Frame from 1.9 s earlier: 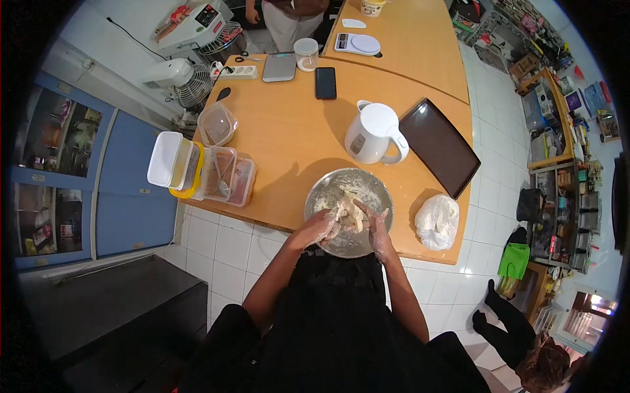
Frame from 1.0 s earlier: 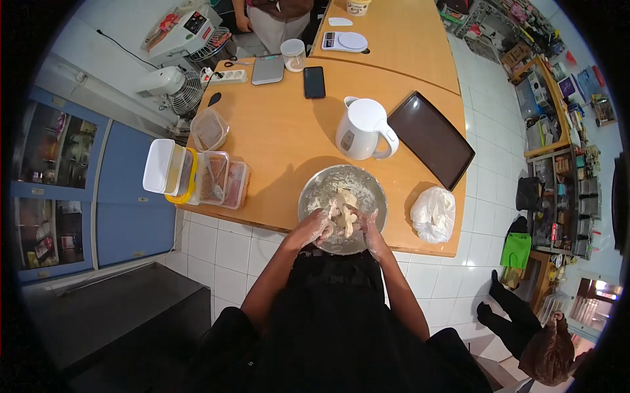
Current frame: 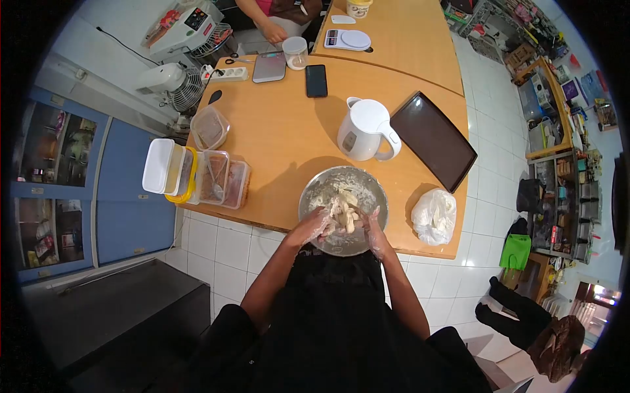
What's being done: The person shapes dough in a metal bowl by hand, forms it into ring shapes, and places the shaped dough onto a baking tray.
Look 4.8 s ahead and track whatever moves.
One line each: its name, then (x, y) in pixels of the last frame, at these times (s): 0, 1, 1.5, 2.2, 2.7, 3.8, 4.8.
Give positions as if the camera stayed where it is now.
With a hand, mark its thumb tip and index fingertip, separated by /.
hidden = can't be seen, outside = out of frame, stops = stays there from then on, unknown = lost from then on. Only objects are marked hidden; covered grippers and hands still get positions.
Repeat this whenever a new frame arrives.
left hand: (328, 207)/(337, 213) (333, 199)/(345, 208) (335, 202)/(350, 210) (335, 213)/(344, 224) (332, 211)/(342, 220) (336, 217)/(348, 228) (340, 223)/(343, 238)
right hand: (376, 209)/(351, 207) (377, 208)/(352, 206) (375, 211)/(350, 214) (379, 210)/(358, 236) (382, 212)/(362, 239) (378, 206)/(351, 229) (383, 204)/(348, 229)

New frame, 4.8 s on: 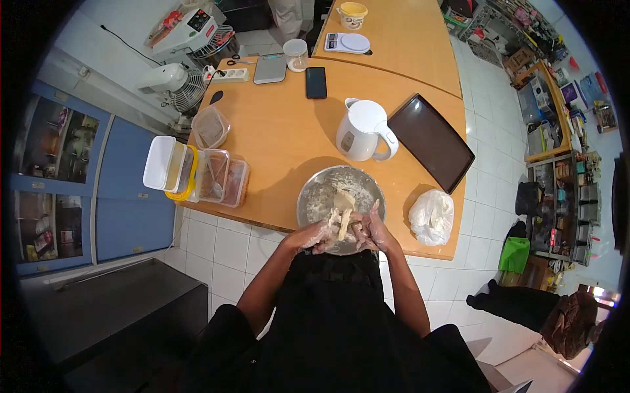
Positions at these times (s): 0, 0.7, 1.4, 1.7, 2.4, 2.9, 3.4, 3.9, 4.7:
left hand: (337, 220)/(339, 235) (333, 211)/(340, 228) (330, 214)/(338, 221) (337, 212)/(340, 222) (332, 211)/(330, 225) (335, 215)/(333, 225) (335, 217)/(337, 223) (334, 211)/(341, 231) (336, 222)/(338, 230)
right hand: (380, 202)/(345, 226) (371, 212)/(341, 237) (380, 207)/(342, 225) (370, 214)/(342, 235) (377, 212)/(343, 233) (369, 217)/(338, 238) (368, 215)/(341, 236) (373, 210)/(348, 238) (374, 208)/(340, 230)

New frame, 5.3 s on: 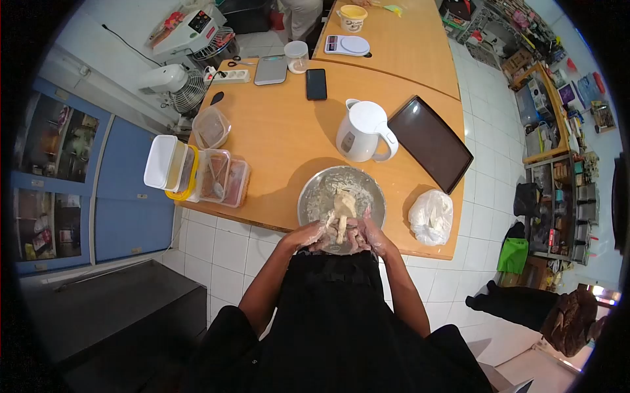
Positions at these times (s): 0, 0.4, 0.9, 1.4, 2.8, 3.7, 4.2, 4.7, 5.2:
left hand: (329, 224)/(334, 235) (325, 211)/(333, 216) (328, 209)/(334, 215) (327, 207)/(339, 217) (330, 215)/(337, 223) (329, 219)/(333, 232) (331, 222)/(336, 228) (326, 209)/(335, 216) (331, 228)/(332, 222)
right hand: (370, 207)/(340, 229) (365, 212)/(340, 240) (362, 213)/(334, 233) (368, 214)/(338, 238) (362, 211)/(337, 231) (369, 209)/(339, 224) (371, 210)/(340, 230) (363, 214)/(335, 234) (358, 213)/(343, 227)

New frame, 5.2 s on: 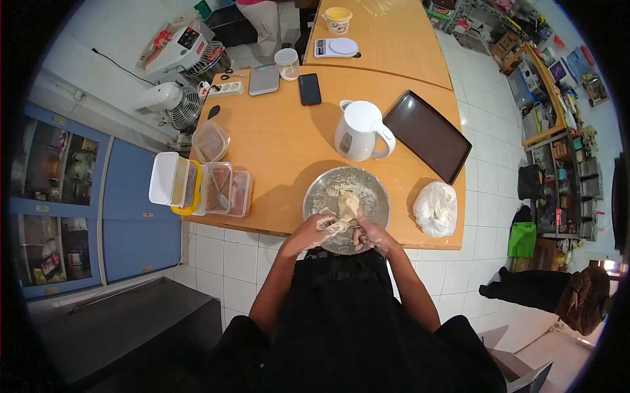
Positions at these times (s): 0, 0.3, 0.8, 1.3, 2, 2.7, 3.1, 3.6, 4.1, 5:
white electric kettle: (361, 131) (361, 131) (361, 131) (361, 131) (361, 131) (347, 121) (316, 105) stops
dark baking tray: (427, 136) (427, 136) (427, 136) (427, 136) (427, 136) (427, 136) (427, 136) (428, 133) (406, 139) (385, 142)
small strip of dough: (338, 227) (334, 224) (351, 232) (352, 233) (368, 230) (377, 221) (374, 217) (378, 215) (382, 210) (360, 202)
left hand: (336, 229)/(338, 223) (338, 230)/(339, 220) (351, 237)/(360, 221) (343, 236)/(346, 213) (370, 174)/(368, 172) (371, 128)/(369, 133) (328, 121)/(325, 125) (388, 134)/(390, 125) (368, 152)/(367, 150) (361, 205)/(357, 194)
right hand: (362, 211)/(349, 227) (368, 208)/(353, 217) (369, 202)/(337, 207) (366, 214)/(344, 213) (382, 213)/(367, 211) (392, 205)/(378, 201) (390, 200)/(374, 195) (394, 200)/(380, 194) (398, 193)/(384, 188) (378, 188)/(367, 180)

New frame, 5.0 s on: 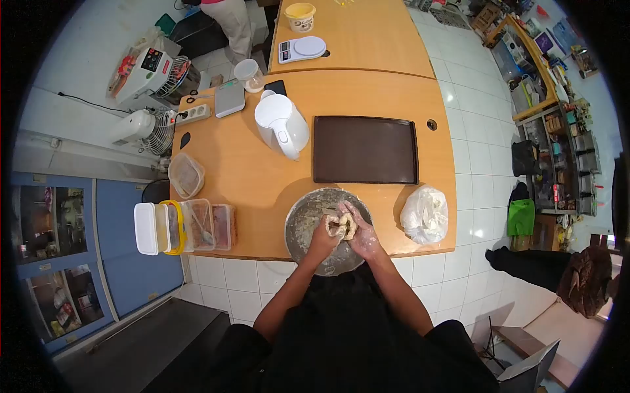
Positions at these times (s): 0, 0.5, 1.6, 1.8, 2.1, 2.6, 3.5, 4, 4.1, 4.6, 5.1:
small strip of dough: (341, 226) (339, 223) (334, 166) stops
left hand: (342, 231)/(337, 219) (343, 225)/(340, 216) (326, 167)/(326, 159) (329, 168)/(328, 159) (323, 168)/(324, 160) (324, 168)/(323, 157) (334, 219)/(319, 206) (334, 224)/(327, 209) (331, 224)/(329, 209) (329, 236)/(326, 222) (329, 234)/(326, 224)
right hand: (357, 214)/(346, 203) (353, 213)/(348, 200) (344, 166)/(347, 157) (339, 170)/(342, 164) (340, 171)/(343, 165) (340, 173)/(344, 166) (332, 234)/(344, 214) (329, 237)/(341, 215) (325, 237)/(339, 215) (335, 234)/(333, 219) (334, 235)/(334, 220)

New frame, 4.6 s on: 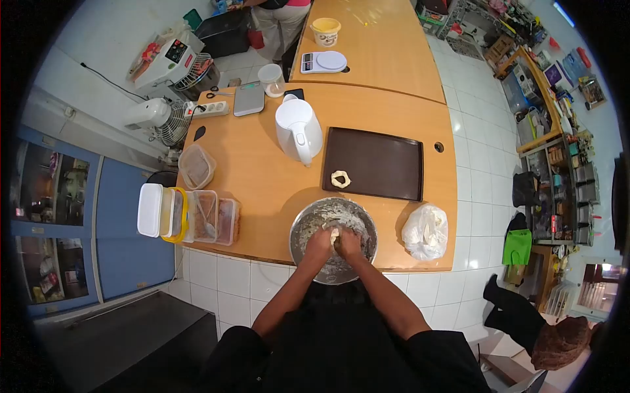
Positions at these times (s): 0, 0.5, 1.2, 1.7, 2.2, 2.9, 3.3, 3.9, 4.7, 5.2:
large lump of dough: (335, 236) (336, 236) (334, 237) (340, 239) (332, 249) (330, 245) (328, 239) (327, 241) (334, 242) (340, 242)
left hand: (333, 241)/(331, 228) (332, 240)/(331, 230) (330, 245)/(331, 235) (335, 245)/(335, 235) (330, 257)/(330, 249) (333, 249)/(330, 237) (330, 242)/(329, 230) (319, 245)/(318, 226) (321, 247)/(323, 233) (336, 235)/(342, 224)
right hand: (337, 241)/(337, 227) (336, 243)/(337, 228) (336, 245)/(336, 232) (337, 247)/(338, 235) (333, 248)/(332, 236) (337, 250)/(337, 234) (334, 255)/(336, 232) (339, 242)/(335, 233) (341, 243)/(343, 230) (348, 241)/(349, 231)

